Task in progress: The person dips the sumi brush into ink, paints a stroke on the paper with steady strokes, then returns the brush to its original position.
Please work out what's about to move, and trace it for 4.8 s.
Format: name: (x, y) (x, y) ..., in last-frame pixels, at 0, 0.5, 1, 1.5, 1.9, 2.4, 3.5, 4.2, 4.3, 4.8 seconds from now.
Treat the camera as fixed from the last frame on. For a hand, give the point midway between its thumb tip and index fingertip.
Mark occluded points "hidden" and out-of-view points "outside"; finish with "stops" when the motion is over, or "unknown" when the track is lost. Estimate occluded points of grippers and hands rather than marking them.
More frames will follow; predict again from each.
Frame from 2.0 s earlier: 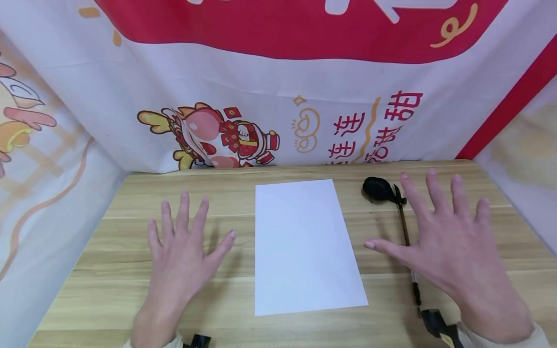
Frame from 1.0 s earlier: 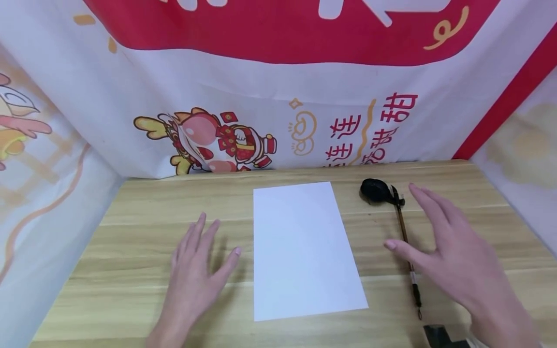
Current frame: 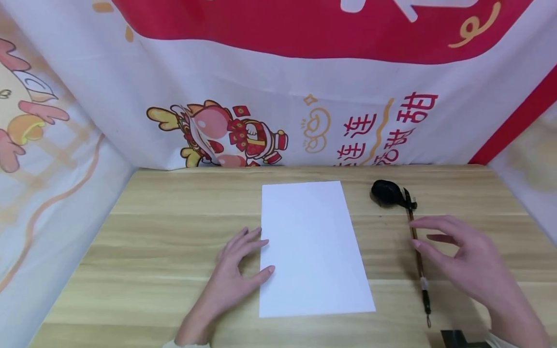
brown sumi brush with black tip: (418, 249) (418, 249) (418, 249) (415, 248) (414, 248) (415, 248) (424, 230) (426, 209) (430, 204) (426, 187)
right hand: (406, 234) (413, 246) (411, 258) (408, 259) (407, 262) (408, 260) (420, 241) (424, 210) (425, 205) (424, 185)

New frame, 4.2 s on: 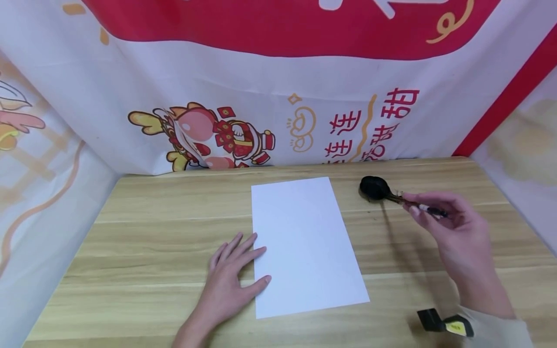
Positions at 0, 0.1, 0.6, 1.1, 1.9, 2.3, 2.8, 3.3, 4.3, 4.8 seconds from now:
brown sumi brush with black tip: (411, 203) (414, 198) (410, 181) (413, 184) (410, 182) (411, 182) (418, 181) (430, 181) (443, 179) (435, 180)
right hand: (410, 204) (410, 199) (409, 179) (411, 177) (410, 176) (412, 174) (417, 172) (432, 170) (445, 171) (443, 170)

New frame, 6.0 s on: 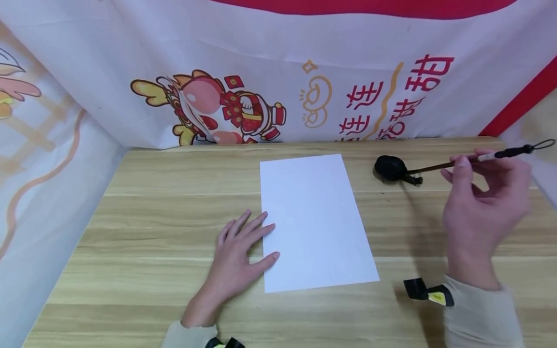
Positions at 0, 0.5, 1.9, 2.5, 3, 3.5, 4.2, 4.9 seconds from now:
brown sumi brush with black tip: (460, 162) (459, 164) (453, 163) (453, 161) (466, 160) (450, 162) stops

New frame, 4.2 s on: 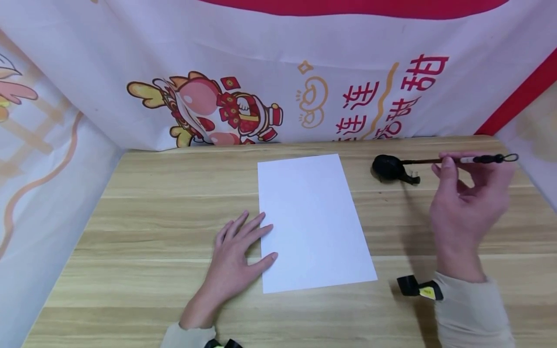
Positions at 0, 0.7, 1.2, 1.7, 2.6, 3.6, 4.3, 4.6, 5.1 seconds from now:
brown sumi brush with black tip: (444, 160) (442, 162) (444, 160) (455, 159) (444, 160) (451, 159) (358, 170) (333, 176) (315, 177)
right hand: (454, 149) (453, 150) (453, 151) (459, 150) (455, 150) (457, 150) (369, 162) (340, 169) (317, 172)

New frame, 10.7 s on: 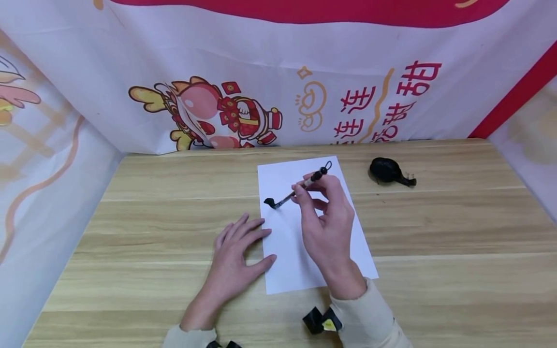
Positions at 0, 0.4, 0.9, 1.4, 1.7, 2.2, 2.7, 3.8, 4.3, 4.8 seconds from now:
brown sumi brush with black tip: (299, 189) (299, 190) (297, 191) (299, 189) (302, 188) (307, 187) (312, 186) (320, 183) (323, 182) (326, 181)
right hand: (295, 182) (295, 182) (292, 184) (295, 184) (298, 183) (303, 180) (309, 178) (319, 174) (321, 174) (325, 173)

